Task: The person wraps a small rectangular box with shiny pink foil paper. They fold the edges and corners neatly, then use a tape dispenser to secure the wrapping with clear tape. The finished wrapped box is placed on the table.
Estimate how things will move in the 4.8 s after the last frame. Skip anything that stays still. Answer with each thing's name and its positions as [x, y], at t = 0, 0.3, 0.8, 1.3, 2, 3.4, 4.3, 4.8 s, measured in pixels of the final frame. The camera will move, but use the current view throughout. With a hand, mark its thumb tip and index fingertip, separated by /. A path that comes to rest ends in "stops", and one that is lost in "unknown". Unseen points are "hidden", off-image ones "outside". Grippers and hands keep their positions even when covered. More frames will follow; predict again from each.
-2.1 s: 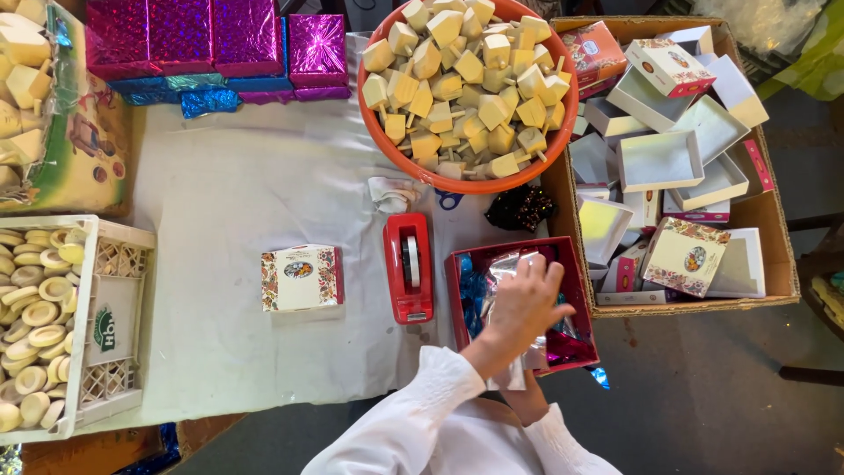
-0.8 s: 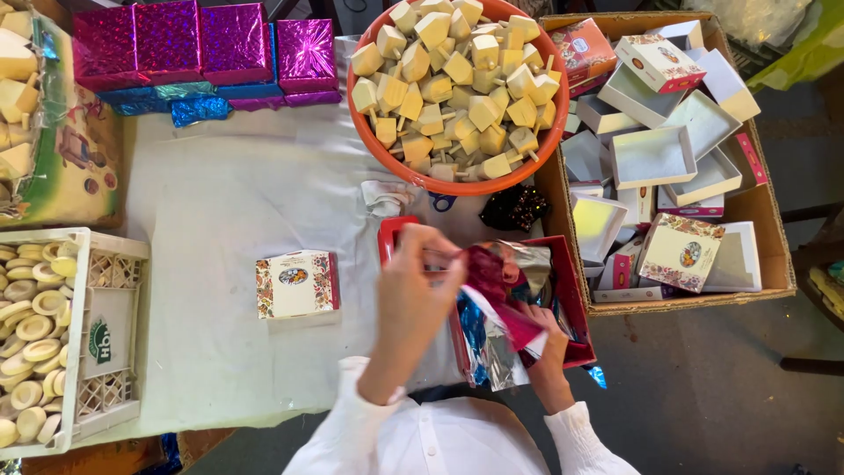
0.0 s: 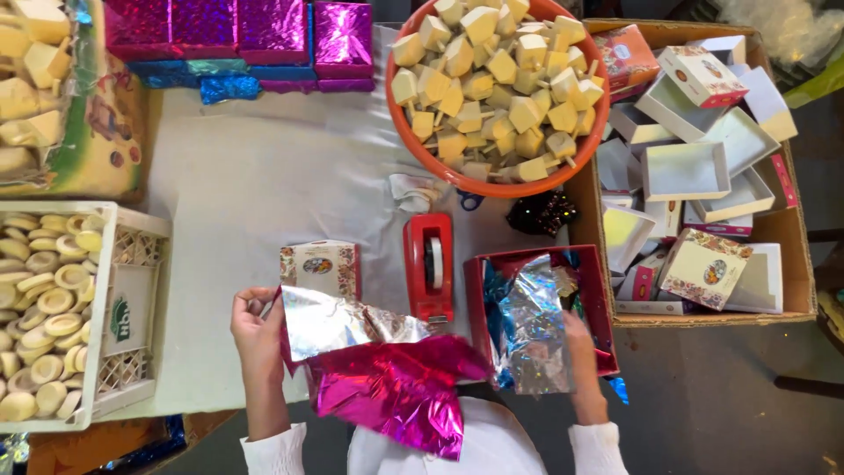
pink and silver foil sheet: [382, 369] [349, 347] [272, 340] [238, 311] [226, 228] [361, 344] [357, 302] [332, 266]
small floral cardboard box: [319, 272] [319, 272] [319, 272] [330, 297] [345, 331] hidden [328, 338] [328, 338]
left hand: [283, 296]/[266, 291] [276, 296]/[262, 288] [210, 283]/[190, 277] [159, 262]/[143, 256] [181, 166]/[163, 159] [313, 334]/[325, 329] [327, 303]/[321, 279] [319, 271]/[314, 251]
right hand: [548, 328]/[549, 314] [604, 319]/[608, 307] [386, 312]/[384, 288] [353, 318]/[335, 254] [377, 371]/[373, 306] [331, 331]/[326, 281] [399, 265]/[396, 260] [373, 267]/[377, 273]

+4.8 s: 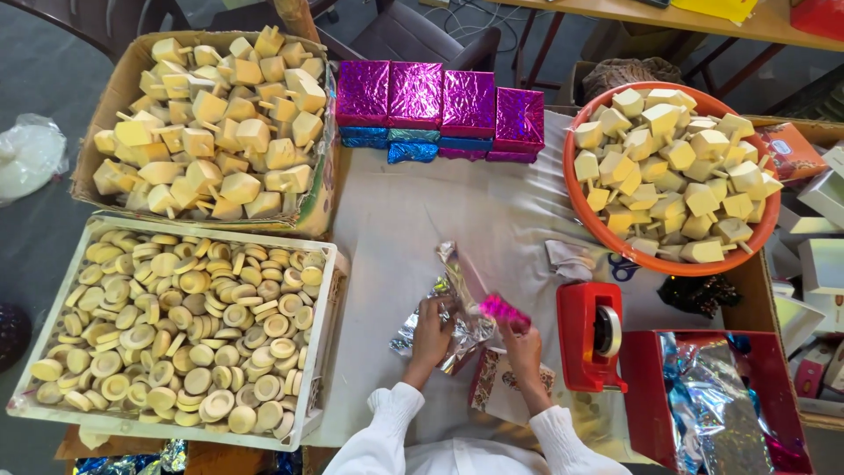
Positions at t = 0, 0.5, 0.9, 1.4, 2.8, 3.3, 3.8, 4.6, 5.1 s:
pink and silver foil sheet: [462, 314] [449, 278] [455, 279] [444, 275] [460, 268] [459, 287] [465, 277] [457, 274] [458, 276]
small floral cardboard box: [509, 387] [509, 387] [509, 387] [513, 381] [482, 321] [468, 299] [474, 273] [471, 278] [471, 280]
left hand: [453, 318]/[447, 299] [460, 317]/[429, 286] [453, 336]/[466, 307] [461, 338]/[453, 296] [467, 323]/[450, 281] [452, 300]/[430, 296] [456, 271]/[438, 275] [448, 310]/[430, 300] [445, 302]/[434, 304]
right hand: [501, 318]/[501, 324] [468, 314]/[478, 279] [490, 327]/[508, 292] [521, 440]/[514, 354] [509, 323]/[492, 328] [516, 290]/[489, 300] [497, 313]/[510, 292] [496, 316]/[504, 296] [482, 335]/[507, 293]

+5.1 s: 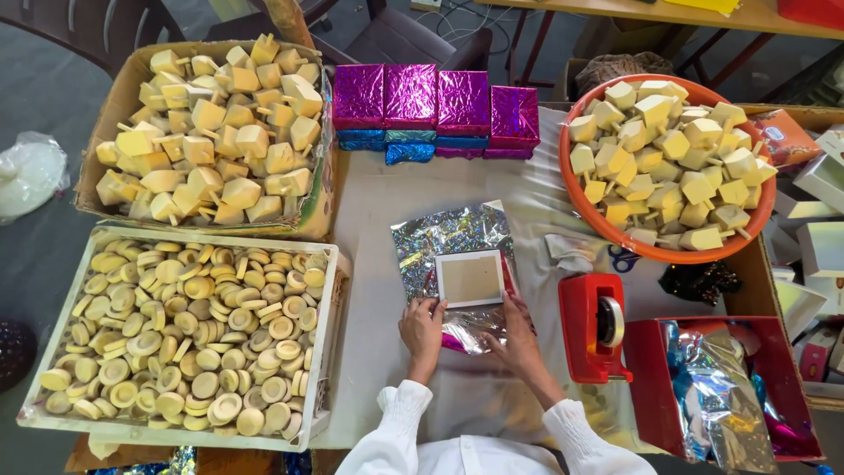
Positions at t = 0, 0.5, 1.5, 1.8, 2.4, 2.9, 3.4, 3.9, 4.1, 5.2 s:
pink and silver foil sheet: [458, 274] [452, 278] [474, 292] [467, 289] [470, 296] [470, 290] [467, 293] [470, 314] [461, 297] [460, 283]
small floral cardboard box: [471, 278] [465, 281] [473, 286] [475, 290] [473, 297] [472, 297] [471, 299] stops
left hand: [445, 302]/[435, 303] [446, 307]/[433, 311] [451, 308]/[438, 293] [447, 309]/[439, 294] [443, 312]/[435, 299] [443, 310]/[436, 297] [406, 344]/[415, 324] [425, 356]/[428, 344] [436, 370]/[435, 360] [452, 330]/[449, 322]
right hand: [483, 334]/[507, 290] [487, 334]/[514, 291] [499, 333]/[519, 302] [504, 334]/[515, 310] [508, 341]/[511, 320] [508, 346]/[509, 327] [519, 341]/[521, 329] [523, 353]/[524, 344] [503, 358]/[508, 342] [497, 340]/[501, 307]

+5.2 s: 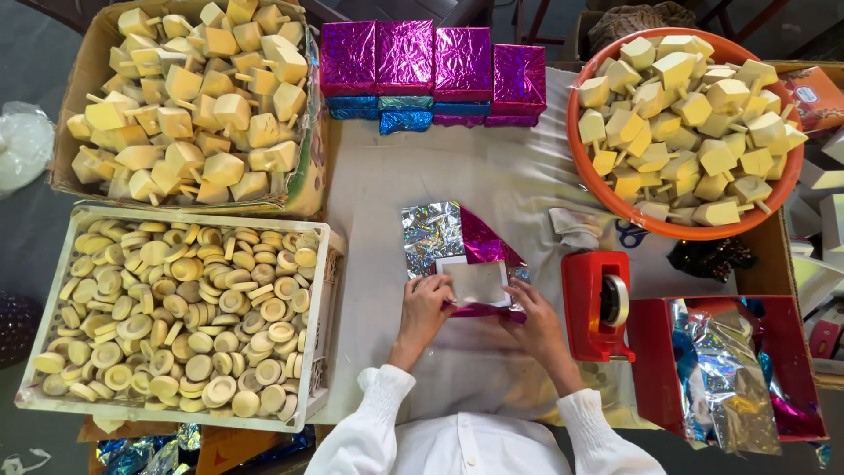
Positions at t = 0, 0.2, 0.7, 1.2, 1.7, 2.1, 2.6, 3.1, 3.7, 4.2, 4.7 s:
left hand: [454, 308]/[451, 300] [453, 302]/[447, 295] [457, 300]/[454, 271] [470, 298]/[458, 249] [467, 288]/[455, 257] [467, 290]/[456, 260] [468, 287]/[457, 257] [454, 278]/[424, 245] [433, 323]/[413, 295] [437, 318]/[435, 312] [475, 315]/[471, 290]
right hand: [500, 319]/[504, 285] [500, 321]/[501, 287] [502, 313]/[507, 288] [503, 289]/[509, 277] [493, 280]/[496, 256] [488, 286]/[484, 271] [474, 324]/[474, 300] [476, 306]/[479, 280] [477, 303]/[480, 277] [477, 303]/[480, 277] [507, 301]/[526, 278]

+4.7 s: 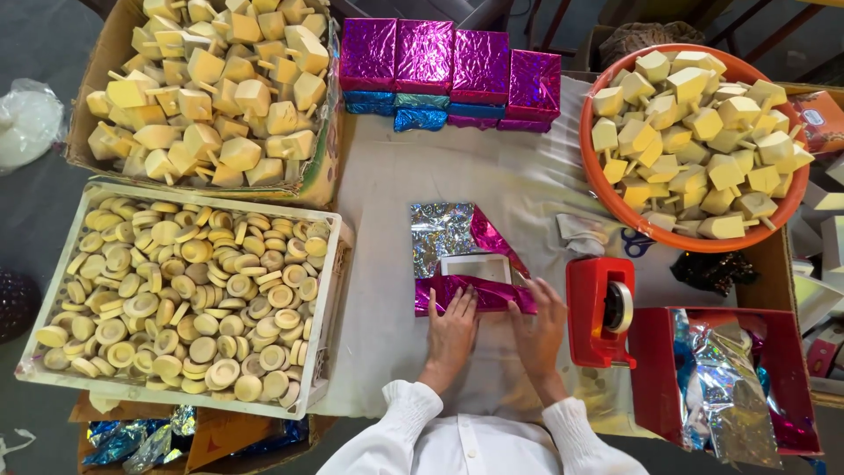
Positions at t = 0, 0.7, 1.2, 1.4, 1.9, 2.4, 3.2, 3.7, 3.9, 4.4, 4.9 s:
pink and silver foil sheet: [470, 261] [472, 264] [471, 262] [471, 262] [470, 261] [472, 261] [473, 265] [478, 268] [478, 279] [475, 284] [474, 285]
left hand: [477, 317]/[474, 291] [478, 312]/[475, 292] [476, 312]/[475, 295] [478, 311]/[476, 293] [475, 311]/[473, 293] [475, 310]/[474, 292] [463, 229]/[464, 204] [475, 231]/[470, 226] [477, 268]/[469, 268] [462, 290]/[472, 263] [467, 300]/[472, 287]
right hand: [512, 303]/[531, 281] [530, 313]/[532, 293] [540, 300]/[543, 292] [535, 328]/[540, 328] [485, 319]/[487, 294] [482, 319]/[487, 285] stops

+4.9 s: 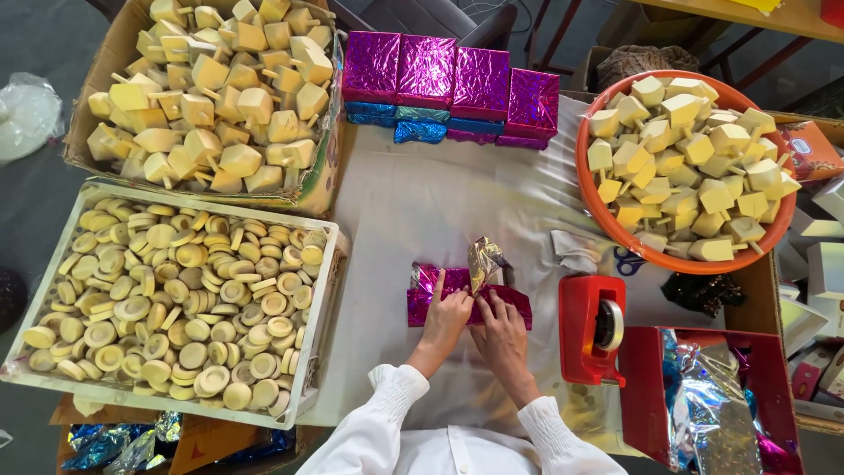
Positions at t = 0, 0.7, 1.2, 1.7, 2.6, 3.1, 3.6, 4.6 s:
left hand: [461, 308]/[466, 295] [468, 323]/[471, 296] [454, 319]/[471, 298] stops
right hand: [471, 326]/[481, 295] [473, 326]/[486, 288] [495, 298]/[505, 274] [515, 268]/[511, 253] [534, 288]/[532, 278] [487, 305]/[486, 280] [483, 316]/[485, 288] [477, 324]/[474, 296]

